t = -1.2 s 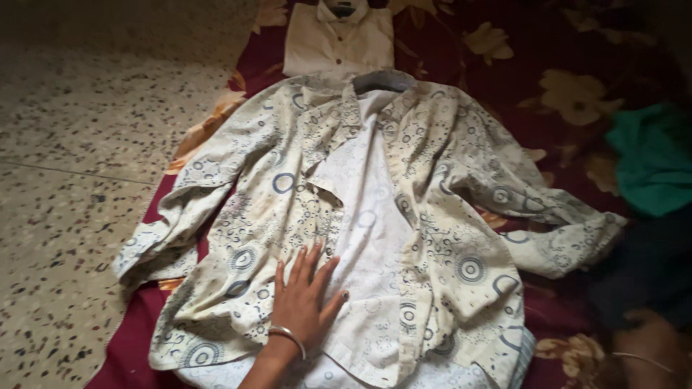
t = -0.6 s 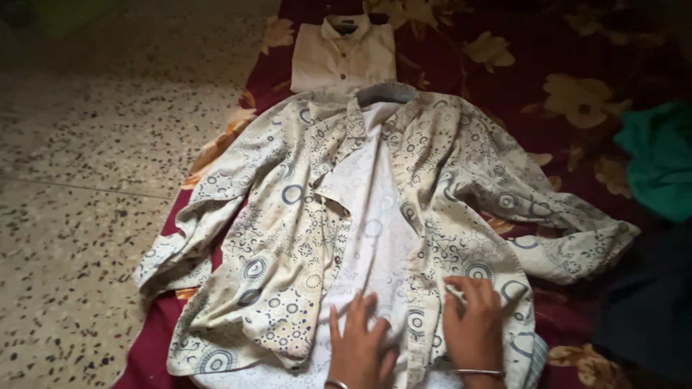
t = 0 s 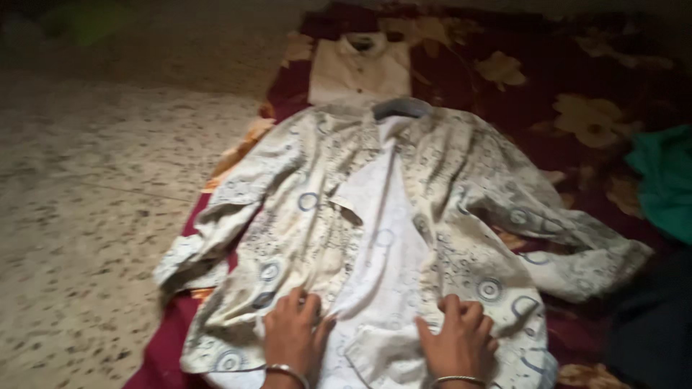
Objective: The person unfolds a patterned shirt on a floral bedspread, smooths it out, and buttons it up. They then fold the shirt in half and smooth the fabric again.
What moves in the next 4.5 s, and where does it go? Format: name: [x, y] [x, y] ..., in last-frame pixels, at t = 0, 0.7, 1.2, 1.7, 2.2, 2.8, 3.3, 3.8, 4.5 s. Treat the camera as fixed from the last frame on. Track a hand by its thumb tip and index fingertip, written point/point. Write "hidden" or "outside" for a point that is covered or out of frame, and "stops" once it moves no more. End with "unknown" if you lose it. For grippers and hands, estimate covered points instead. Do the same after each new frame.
cream shirt with blue circle pattern: [373, 254] [390, 262] [380, 245] [376, 242] [376, 250] [376, 256] [376, 256] [374, 242] [378, 243]
left hand: [335, 323]/[321, 303] [371, 351]/[367, 347] [346, 290]/[344, 285] [273, 383]/[270, 376] [191, 346]/[199, 334] [169, 380]/[186, 364] [240, 338]/[238, 338] [290, 271]/[263, 249] [241, 303]/[225, 296]
right hand: [417, 321]/[441, 307] [405, 345]/[408, 347] [390, 318]/[395, 317] [377, 338]/[384, 316] [332, 360]/[338, 338] [305, 386]/[310, 373] [348, 345]/[348, 339] [467, 319]/[503, 290] [528, 340]/[550, 304]

